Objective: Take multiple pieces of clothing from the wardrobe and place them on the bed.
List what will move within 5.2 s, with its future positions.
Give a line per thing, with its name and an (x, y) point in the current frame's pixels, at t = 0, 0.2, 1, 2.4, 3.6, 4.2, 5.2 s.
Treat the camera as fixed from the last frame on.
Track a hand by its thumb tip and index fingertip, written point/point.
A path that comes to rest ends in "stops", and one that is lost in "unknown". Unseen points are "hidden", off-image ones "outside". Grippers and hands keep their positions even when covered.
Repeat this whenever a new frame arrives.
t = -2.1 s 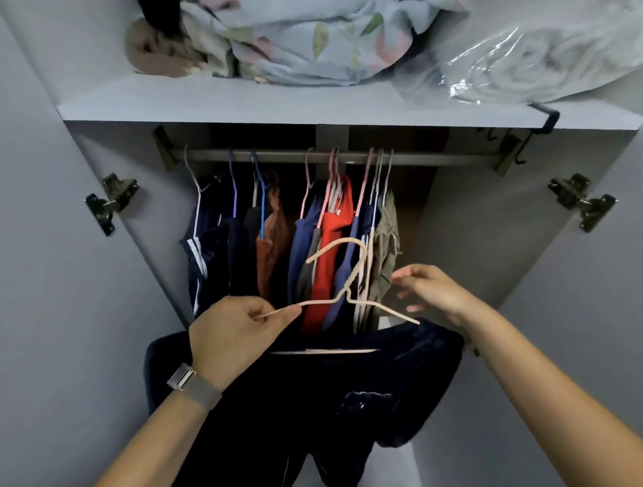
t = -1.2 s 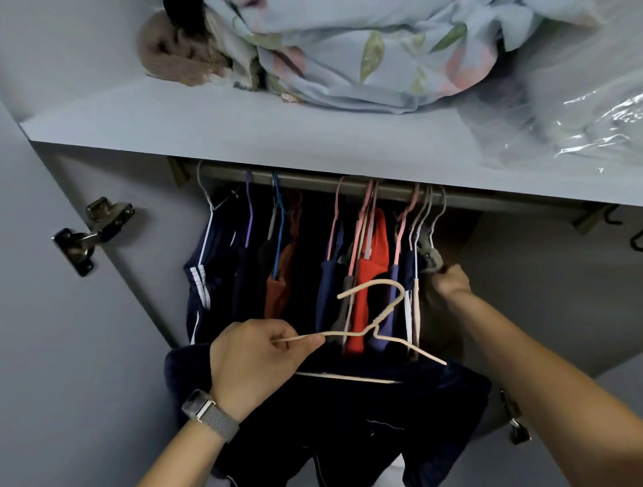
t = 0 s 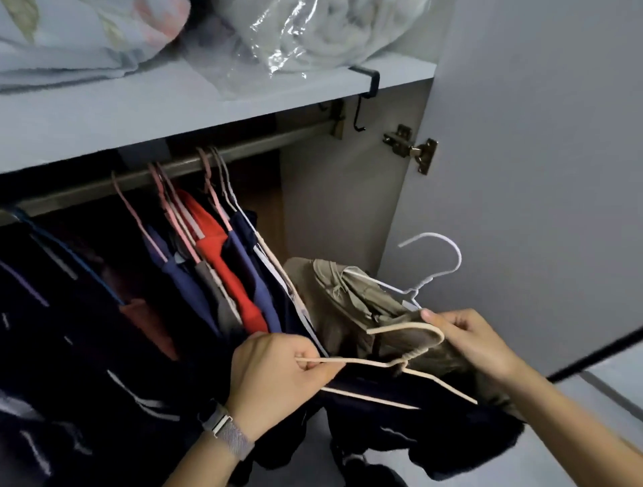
navy fleece top on peach hanger: (367, 432) outside outside hidden hidden hidden hidden
khaki hooded jacket on white hanger: (372, 321) (424, 373) outside hidden hidden hidden outside
left hand: (344, 363)/(310, 369) (401, 392)/(356, 398) outside unknown
right hand: (420, 309)/(435, 349) (493, 380)/(534, 426) outside unknown

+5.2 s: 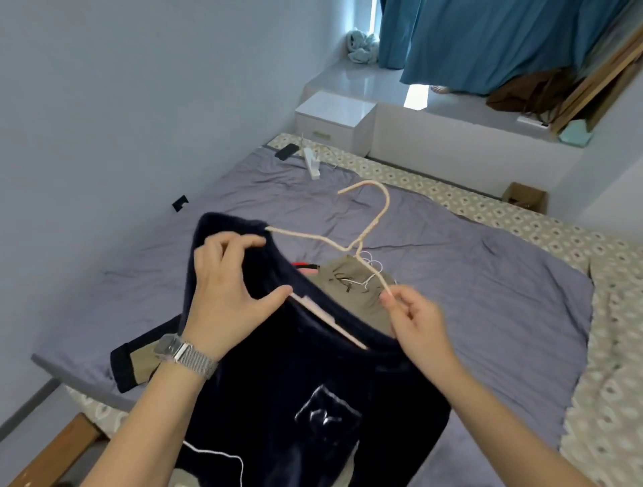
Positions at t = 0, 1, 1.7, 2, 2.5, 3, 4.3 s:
navy fleece top on peach hanger: (301, 387) (260, 409) (252, 483) (252, 483) (252, 483) hidden hidden
left hand: (291, 290)/(265, 246) (196, 435)/(195, 418) outside outside unknown
right hand: (381, 294)/(377, 304) (341, 424)/(342, 387) outside outside unknown

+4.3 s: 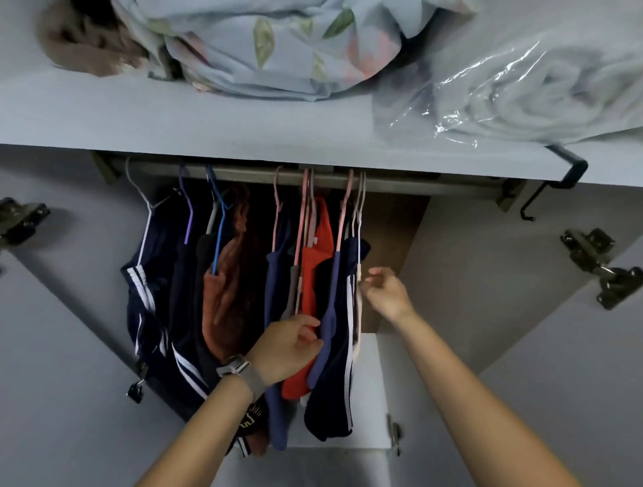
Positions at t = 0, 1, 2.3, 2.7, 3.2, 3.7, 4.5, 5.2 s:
pale pink top on white hanger: (358, 306) (396, 353) (401, 476) (321, 456) (270, 428) (292, 434) (324, 415) outside
navy track jacket with white stripes: (340, 351) (340, 351) (340, 351) (340, 351) (340, 351) (350, 310) (402, 326) (421, 417)
left hand: (318, 339)/(320, 320) (342, 312)/(349, 299) (375, 385)/(369, 390) (273, 411)/(278, 392) (196, 353)/(216, 349) (210, 373)/(200, 370) (282, 341)/(263, 347) (339, 400)/(315, 394)
right hand: (361, 282)/(367, 273) (421, 281)/(423, 301) (512, 465)/(511, 461) (463, 399)/(456, 409) (385, 289)/(380, 284) (344, 251)/(358, 256) (399, 246)/(396, 259) (446, 404)/(454, 437)

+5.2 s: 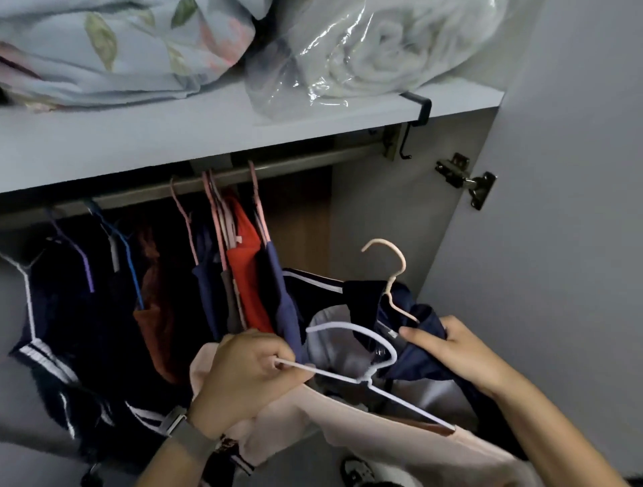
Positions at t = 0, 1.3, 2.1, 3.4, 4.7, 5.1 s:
navy track jacket with white stripes: (387, 356) outside hidden hidden hidden hidden

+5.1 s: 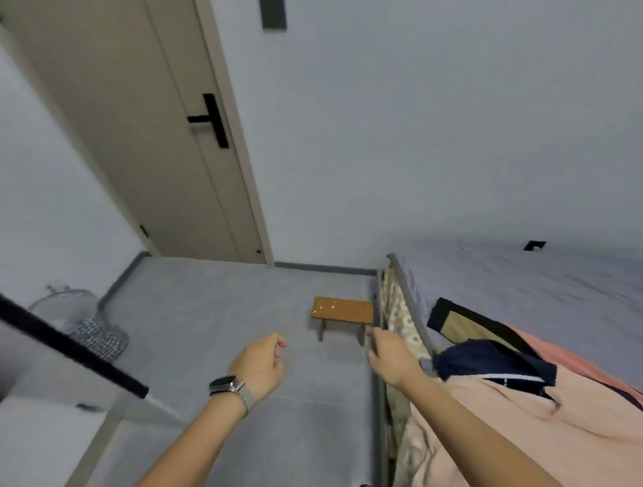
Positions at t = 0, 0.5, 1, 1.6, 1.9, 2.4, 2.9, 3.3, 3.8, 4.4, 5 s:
left hand: (277, 357)/(286, 345) outside outside outside outside outside outside outside outside outside unknown
right hand: (371, 349)/(367, 337) outside outside outside outside outside outside outside outside outside outside

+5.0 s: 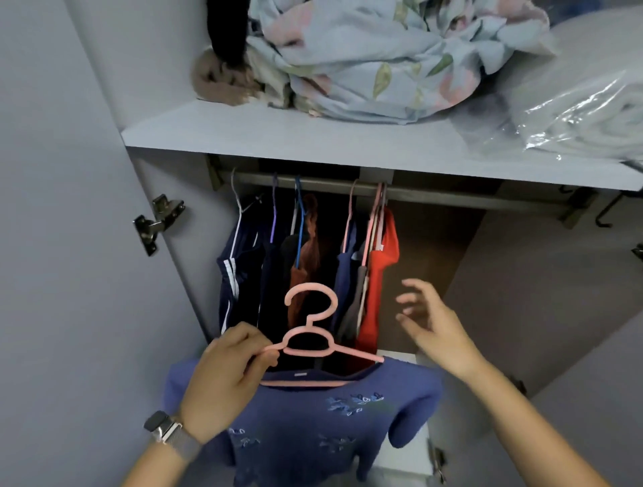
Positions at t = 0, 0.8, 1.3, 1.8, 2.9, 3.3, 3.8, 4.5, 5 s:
blue embroidered top on pink hanger: (306, 422) (323, 399) (373, 428) outside outside outside outside hidden hidden
red collared shirt on pink hanger: (377, 281) (405, 285) (450, 362) (501, 468) outside outside outside hidden hidden
left hand: (276, 349)/(278, 358) (293, 327)/(293, 334) (347, 347)/(347, 351) (446, 423)/(441, 427) outside outside outside unknown
right hand: (398, 318)/(399, 287) (401, 244)/(405, 242) (445, 348)/(451, 347) outside outside outside unknown

